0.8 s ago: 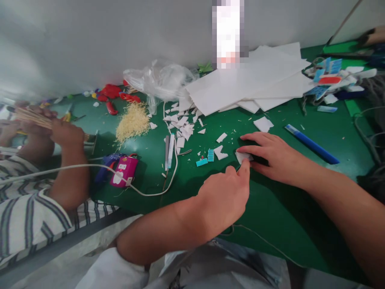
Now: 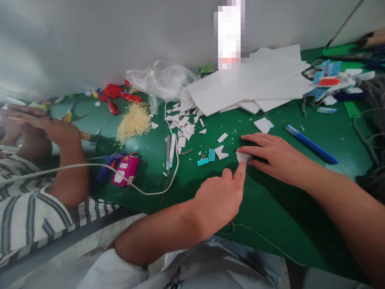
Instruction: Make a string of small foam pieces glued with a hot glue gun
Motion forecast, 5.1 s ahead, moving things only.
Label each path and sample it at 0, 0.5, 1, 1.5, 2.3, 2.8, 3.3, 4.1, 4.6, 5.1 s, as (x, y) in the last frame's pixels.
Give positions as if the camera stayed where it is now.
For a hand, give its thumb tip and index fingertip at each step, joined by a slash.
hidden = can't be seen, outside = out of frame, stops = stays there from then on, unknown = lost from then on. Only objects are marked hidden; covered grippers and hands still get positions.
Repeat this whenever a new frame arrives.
small white pointed foam piece: (243, 156) (243, 157) (244, 157) (241, 159) (241, 168) (245, 171) (242, 170) (246, 180) (241, 173) (238, 169)
yellow utility knife: hidden hidden (229, 177) (227, 199) stops
left hand: (226, 192)/(241, 163) (220, 197)/(237, 168) (216, 197)/(235, 174) (230, 167)/(223, 157) (242, 165)/(236, 168) (248, 168)/(237, 170) (250, 172)/(239, 169) (252, 178)/(237, 177) (248, 176)/(234, 173) (241, 172)/(242, 174)
right hand: (249, 157)/(236, 152) (247, 157)/(236, 152) (248, 157)/(236, 153) (248, 162)/(234, 155) (242, 164)/(245, 169) (249, 166)/(247, 168) (243, 170)/(244, 172) (250, 176)/(248, 182) (243, 174)/(245, 178) (244, 170)/(238, 169)

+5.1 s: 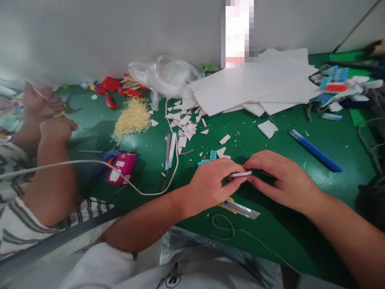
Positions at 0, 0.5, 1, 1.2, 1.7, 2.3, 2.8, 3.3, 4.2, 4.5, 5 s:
small white pointed foam piece: (242, 173) (244, 179) (245, 183) (245, 182) (241, 179) (242, 171) (242, 171) (243, 175) (244, 176) (244, 175) (239, 169)
left hand: (245, 177)/(246, 179) (245, 180)/(244, 184) (244, 183)/(245, 185) (242, 181)/(243, 184) (243, 177)/(243, 170) (238, 155)/(241, 164) (247, 170)/(238, 176) (254, 178)/(239, 184) (255, 181)/(240, 186) (253, 177)/(239, 185) (246, 169)/(238, 180)
right hand: (248, 174)/(242, 174) (249, 179)/(247, 182) (252, 182)/(249, 187) (251, 181)/(249, 186) (244, 179)/(245, 185) (251, 169)/(246, 169) (243, 170)/(249, 186) (243, 174)/(250, 189) (245, 174)/(252, 190) (245, 174)/(251, 190) (248, 167)/(249, 182)

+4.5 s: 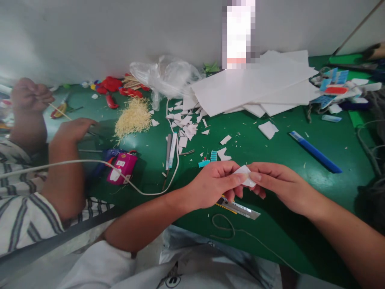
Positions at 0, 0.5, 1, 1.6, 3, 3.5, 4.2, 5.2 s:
tiny white foam scrap: hidden (252, 170) (253, 169) (256, 170) (260, 164) (267, 167) (264, 172) (262, 178)
left hand: (254, 178)/(240, 185) (247, 170)/(239, 180) (243, 177)/(230, 186) (246, 176)/(237, 187) (246, 172)/(236, 183) (244, 173)/(233, 184) (243, 179)/(239, 183) (242, 179)/(238, 188)
right hand: (246, 174)/(252, 190) (249, 167)/(250, 182) (245, 175)/(246, 179) (247, 176)/(248, 180) (245, 172)/(252, 175) (247, 172)/(246, 169) (249, 178)/(247, 178) (254, 179)/(247, 184)

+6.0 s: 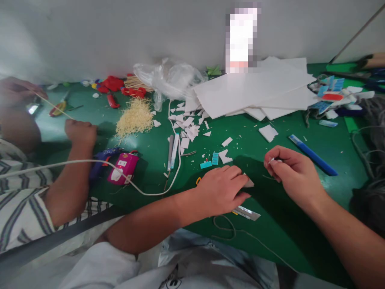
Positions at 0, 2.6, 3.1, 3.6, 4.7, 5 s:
yellow utility knife: (241, 211) (241, 211) (241, 211) (224, 208) (222, 132) (215, 133)
long grey string: (257, 239) (229, 227) (244, 246) (239, 247) stops
blue pen: (313, 155) (313, 155) (313, 155) (313, 155) (317, 146) (302, 156)
clear pen cap: (295, 139) (295, 139) (295, 139) (295, 139) (302, 134) (281, 146)
left hand: (248, 194)/(245, 184) (142, 181)/(143, 185) (150, 206)/(148, 207) (203, 208)/(210, 199) (214, 138)/(218, 132) (232, 178)/(230, 169)
right hand: (266, 163)/(268, 168) (285, 278)/(271, 277) unknown

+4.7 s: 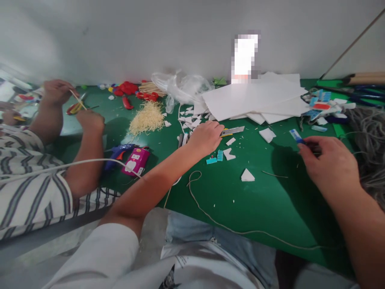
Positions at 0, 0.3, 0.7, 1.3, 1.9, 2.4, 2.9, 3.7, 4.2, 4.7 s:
blue pen: (307, 145) (294, 153) (289, 155) (272, 161) (263, 172) (274, 171) (310, 143) (300, 158) (297, 164) (302, 170)
clear pen cap: (295, 135) (277, 145) (272, 146) (260, 158) (252, 168) (248, 165) (238, 169) hidden hidden hidden
left hand: (219, 138)/(222, 132) (235, 170)/(233, 163) (186, 144)/(182, 143) (238, 165)/(233, 155) (260, 176)/(249, 176) (251, 168)/(242, 169) (235, 173)/(227, 175) (231, 189)/(225, 184) (246, 180)/(240, 172) (227, 186)/(225, 184)
right hand: (298, 145)/(297, 145) (283, 151)/(282, 147) (277, 151)/(275, 148) (267, 160)/(260, 155) (259, 172)/(258, 169) (264, 167)/(271, 170) (292, 154)/(319, 126) (289, 161)/(285, 159) (277, 158)/(278, 156) (280, 166)/(277, 164)

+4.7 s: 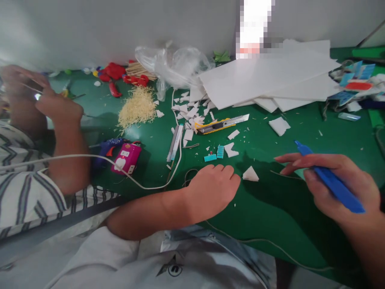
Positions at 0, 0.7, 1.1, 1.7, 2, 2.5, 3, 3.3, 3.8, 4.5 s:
blue pen: (330, 180) (327, 180) (319, 185) (307, 183) (305, 178) (311, 177) (248, 197) stops
clear pen cap: hidden (241, 170) (246, 172) (254, 177) (261, 179) (271, 181) (226, 189) (226, 189) (226, 189) hidden
white pen: (177, 142) (177, 142) (177, 142) (177, 142) (177, 142) (177, 142) (177, 142) (179, 140) (177, 141) (285, 191)
left hand: (229, 188)/(226, 186) (237, 173)/(234, 173) (246, 173)/(249, 174) (255, 180)/(258, 178) (260, 182)/(258, 181) (268, 188)/(268, 189) (217, 189)/(210, 188) (171, 151)/(169, 150) (168, 153)/(170, 153) (262, 190)/(254, 187)
right hand: (299, 171)/(294, 169) (310, 174)/(285, 176) (302, 184)/(282, 183) (291, 183)/(284, 178) (290, 179)/(281, 177) (309, 179)/(287, 177) unknown

